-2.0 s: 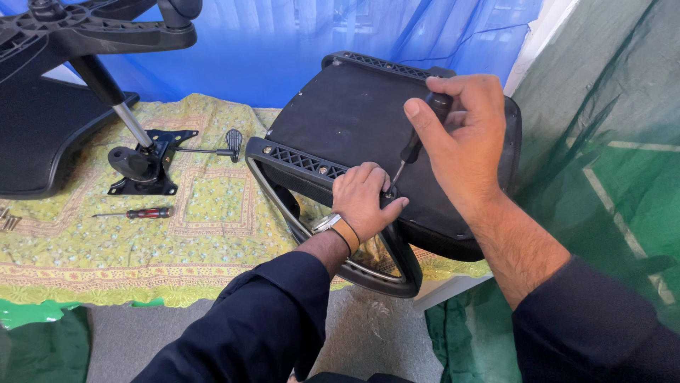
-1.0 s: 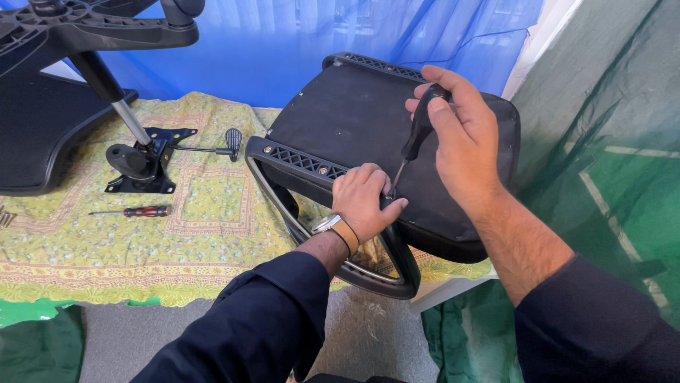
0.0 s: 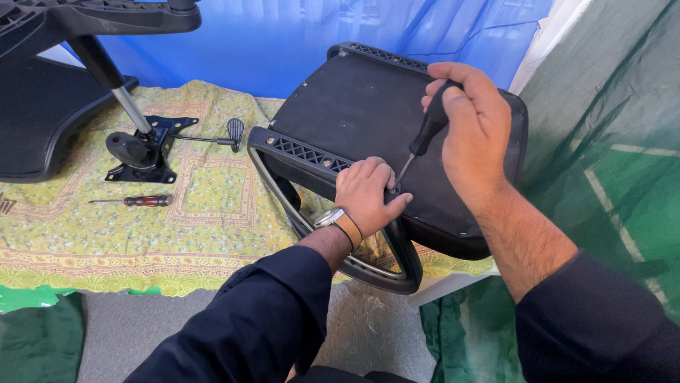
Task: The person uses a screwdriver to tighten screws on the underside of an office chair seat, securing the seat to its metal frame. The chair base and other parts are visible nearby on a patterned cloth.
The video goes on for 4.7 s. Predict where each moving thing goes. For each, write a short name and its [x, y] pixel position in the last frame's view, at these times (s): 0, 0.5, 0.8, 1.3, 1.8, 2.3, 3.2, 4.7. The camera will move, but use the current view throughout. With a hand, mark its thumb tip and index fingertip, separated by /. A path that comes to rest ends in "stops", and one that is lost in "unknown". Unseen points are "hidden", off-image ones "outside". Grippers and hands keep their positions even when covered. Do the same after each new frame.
black-handled screwdriver: [424, 136] [428, 141] [425, 139] [414, 137] [410, 134] [412, 136] [420, 140] [426, 137]
right hand: [453, 92]/[434, 71] [476, 58]/[450, 90] [464, 67]/[443, 87] [441, 61]/[423, 85] [428, 60]/[415, 83] [422, 63]/[413, 93] [454, 54]/[429, 89] [461, 66]/[443, 79]

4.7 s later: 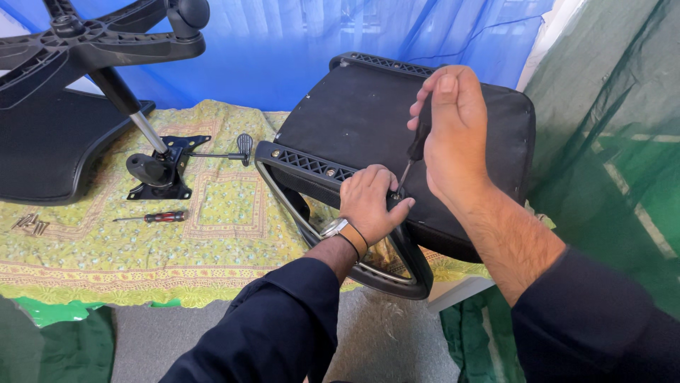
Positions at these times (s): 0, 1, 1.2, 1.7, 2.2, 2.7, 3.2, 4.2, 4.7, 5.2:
right hand: [447, 72]/[431, 86] [417, 105]/[410, 87] [398, 118]/[410, 92] [393, 119]/[401, 95] [401, 119]/[411, 94] [409, 109]/[439, 99] [409, 114]/[444, 101] [412, 115]/[426, 83] [417, 115]/[430, 78] [421, 119]/[433, 86]

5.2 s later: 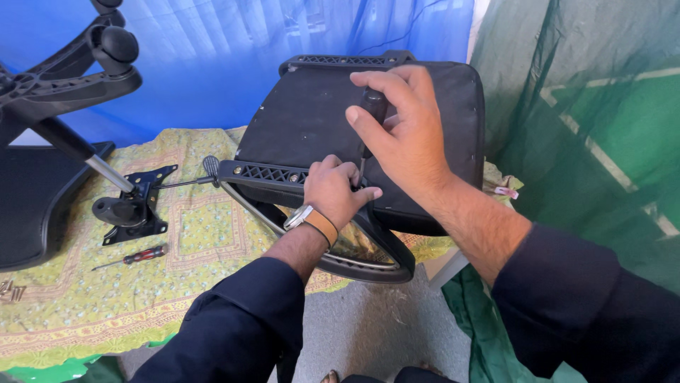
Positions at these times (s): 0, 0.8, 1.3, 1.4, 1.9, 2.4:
left hand: [377, 196]/[352, 190] [374, 185]/[353, 181] [373, 185]/[353, 183] [371, 186]/[352, 184] [370, 185]/[356, 179] [371, 182]/[358, 178]

